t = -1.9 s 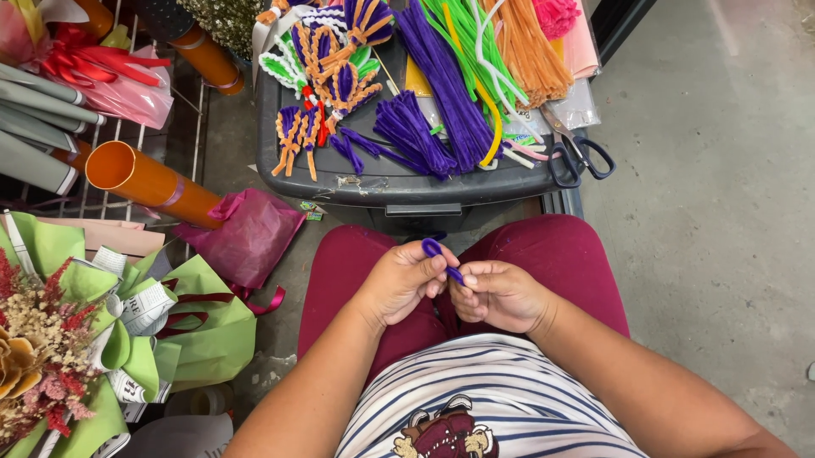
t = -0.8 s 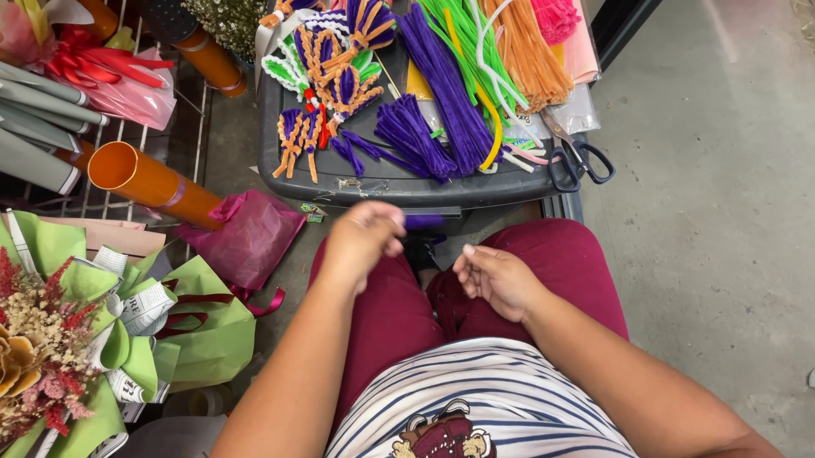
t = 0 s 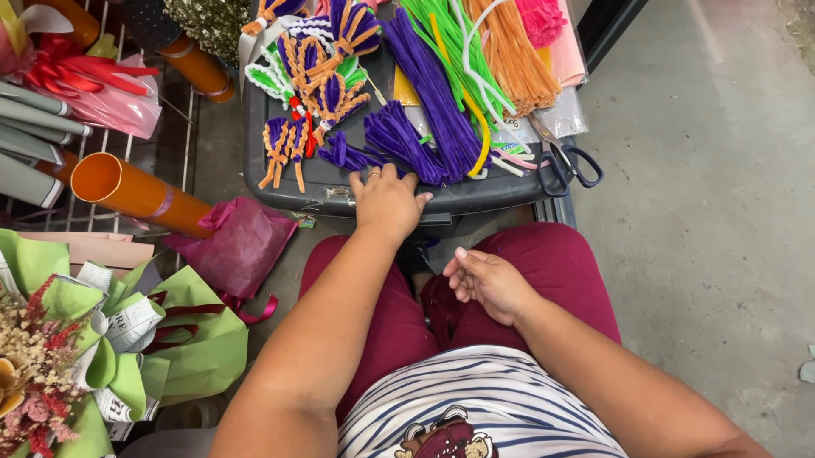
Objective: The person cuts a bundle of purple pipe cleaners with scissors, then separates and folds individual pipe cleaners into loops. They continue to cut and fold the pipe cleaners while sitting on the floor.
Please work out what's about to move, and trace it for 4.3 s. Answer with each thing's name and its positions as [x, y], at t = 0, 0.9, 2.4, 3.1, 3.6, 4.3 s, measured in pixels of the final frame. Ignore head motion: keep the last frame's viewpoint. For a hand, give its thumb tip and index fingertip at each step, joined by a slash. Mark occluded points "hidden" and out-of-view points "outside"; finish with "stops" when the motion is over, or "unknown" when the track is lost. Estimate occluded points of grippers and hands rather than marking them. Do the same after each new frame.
purple pipe cleaner: hidden hidden [430, 253] [432, 251] [432, 252] [419, 274]
left hand: [426, 193]/[414, 179] [397, 174]/[390, 177] [440, 274]/[438, 268] [439, 271]/[435, 266] [437, 269]/[432, 267] [440, 282]/[444, 277]
right hand: [459, 249]/[447, 270] [450, 255]/[443, 273] [450, 269]/[447, 267] [438, 275]/[435, 282] [438, 277]/[438, 283] [447, 297]/[444, 305]

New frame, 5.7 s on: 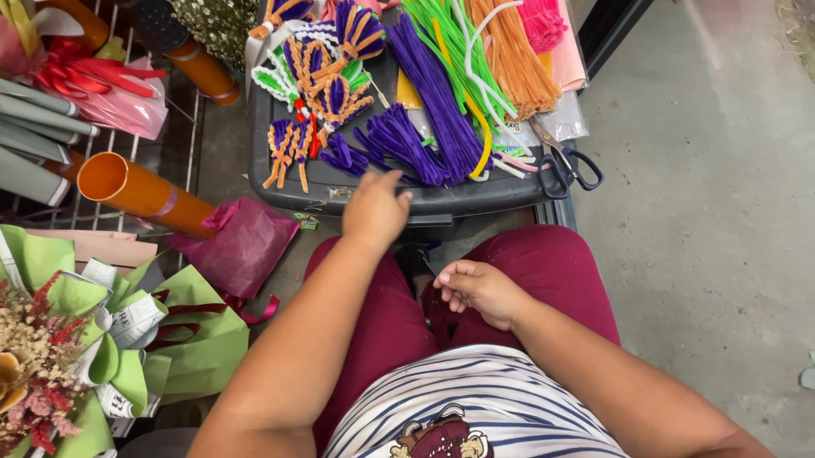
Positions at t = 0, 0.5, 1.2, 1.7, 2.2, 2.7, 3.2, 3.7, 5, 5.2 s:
purple pipe cleaner: hidden hidden hidden [350, 171] [430, 251] [443, 249] [446, 246] [465, 274] [444, 251] [441, 250]
left hand: [409, 198]/[400, 176] [428, 212]/[420, 187] [411, 196]/[409, 194] [333, 195]/[333, 187] [388, 251]/[392, 243] [424, 285]/[424, 276] [438, 291]/[436, 285] [435, 305]/[438, 301] [438, 271]/[442, 267] [437, 270]/[439, 268]
right hand: [440, 276]/[435, 284] [437, 280]/[434, 286] [438, 281]/[436, 286] [440, 278]/[436, 281] [469, 255]/[457, 250] [474, 247]/[468, 232] [479, 240]/[483, 222] [493, 240]/[487, 231] [447, 276]/[450, 279] [446, 274]/[450, 282]

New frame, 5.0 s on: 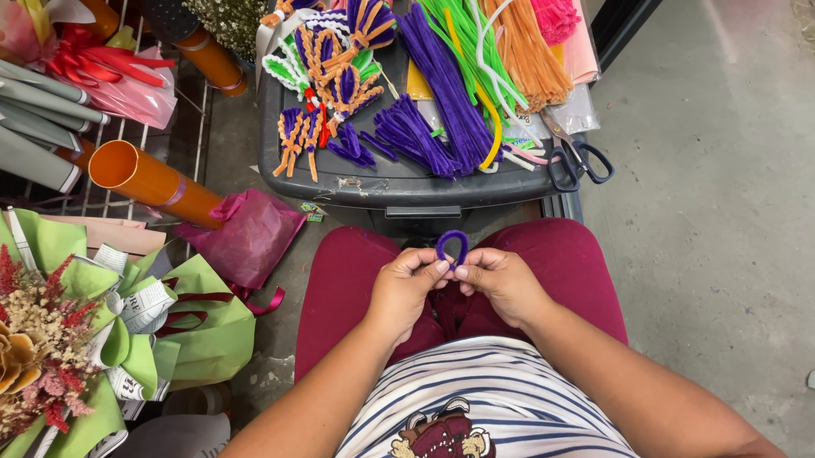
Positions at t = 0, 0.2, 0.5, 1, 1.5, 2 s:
purple pipe cleaner: [452, 243] [449, 242] [440, 253] [435, 264] [439, 263] [389, 189]
left hand: [446, 262]/[449, 258] [444, 262]/[447, 259] [457, 283]/[462, 262] [444, 268]/[450, 265] [394, 229]/[408, 232] [390, 183]/[393, 191]
right hand: [455, 268]/[458, 271] [453, 266]/[457, 273] [454, 279]/[456, 287] [459, 286]/[458, 295] [463, 283]/[463, 294] [466, 262]/[455, 268]

